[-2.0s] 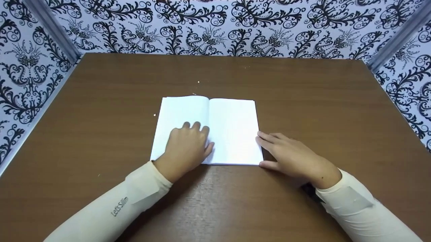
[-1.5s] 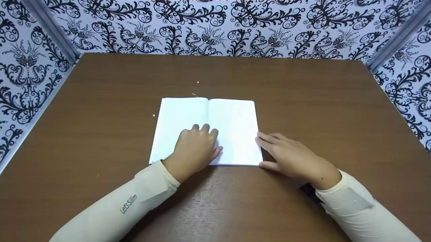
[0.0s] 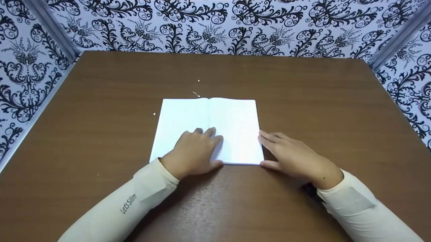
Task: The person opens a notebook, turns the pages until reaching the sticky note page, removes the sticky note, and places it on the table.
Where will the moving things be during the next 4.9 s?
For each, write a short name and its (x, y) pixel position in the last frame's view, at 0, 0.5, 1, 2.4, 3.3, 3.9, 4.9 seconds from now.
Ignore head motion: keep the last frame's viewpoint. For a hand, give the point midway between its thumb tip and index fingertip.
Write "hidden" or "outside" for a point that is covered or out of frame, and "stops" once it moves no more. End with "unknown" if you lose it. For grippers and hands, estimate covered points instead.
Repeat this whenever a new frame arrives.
left hand: (222, 152) (221, 151) (221, 154) (223, 154) (229, 142) (224, 131) (205, 123)

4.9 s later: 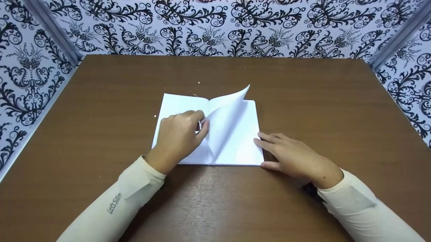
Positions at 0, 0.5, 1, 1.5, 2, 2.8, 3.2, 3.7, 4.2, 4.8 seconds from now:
left hand: (204, 125) (189, 129) (176, 136) (165, 144) (160, 152) (154, 158) (154, 160) (154, 159) (176, 148) (202, 142)

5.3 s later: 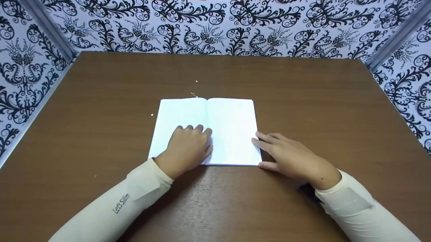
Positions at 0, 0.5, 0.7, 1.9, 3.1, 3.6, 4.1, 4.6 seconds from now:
left hand: (208, 142) (214, 146) (217, 152) (217, 154) (216, 154) (216, 154) (216, 151) (220, 147)

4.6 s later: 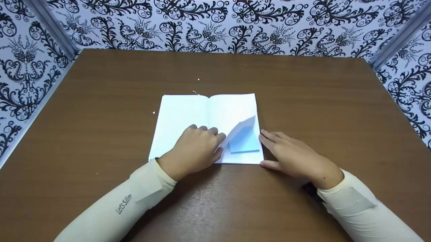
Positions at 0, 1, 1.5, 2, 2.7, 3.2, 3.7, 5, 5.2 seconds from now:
left hand: (222, 145) (218, 133) (200, 125) (183, 125) (166, 134) (158, 139) (155, 144) (157, 148) (157, 149)

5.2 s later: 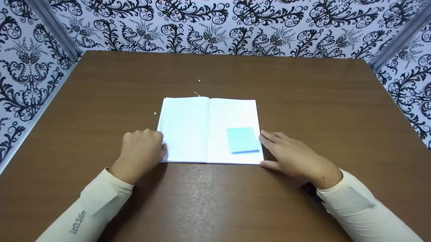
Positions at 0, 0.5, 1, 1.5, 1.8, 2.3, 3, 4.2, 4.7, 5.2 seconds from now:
left hand: (158, 149) (156, 151) (159, 150) (173, 139) (184, 135) (203, 131) (212, 137) (212, 146) stops
right hand: (261, 151) (261, 151) (261, 151) (261, 151) (261, 151) (261, 151) (261, 151) (261, 150) (256, 147) (250, 147)

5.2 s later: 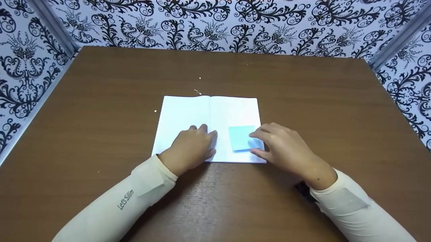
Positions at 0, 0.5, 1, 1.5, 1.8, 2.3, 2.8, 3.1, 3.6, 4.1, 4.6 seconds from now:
light blue sticky note: (244, 138) (244, 138) (244, 138) (244, 138) (244, 138) (243, 137) (240, 133) (239, 132) (242, 131) (248, 128) (251, 126)
right hand: (252, 146) (245, 147) (240, 148) (240, 147) (238, 147) (236, 143) (237, 141) (240, 137) (247, 130) (255, 126) (258, 122)

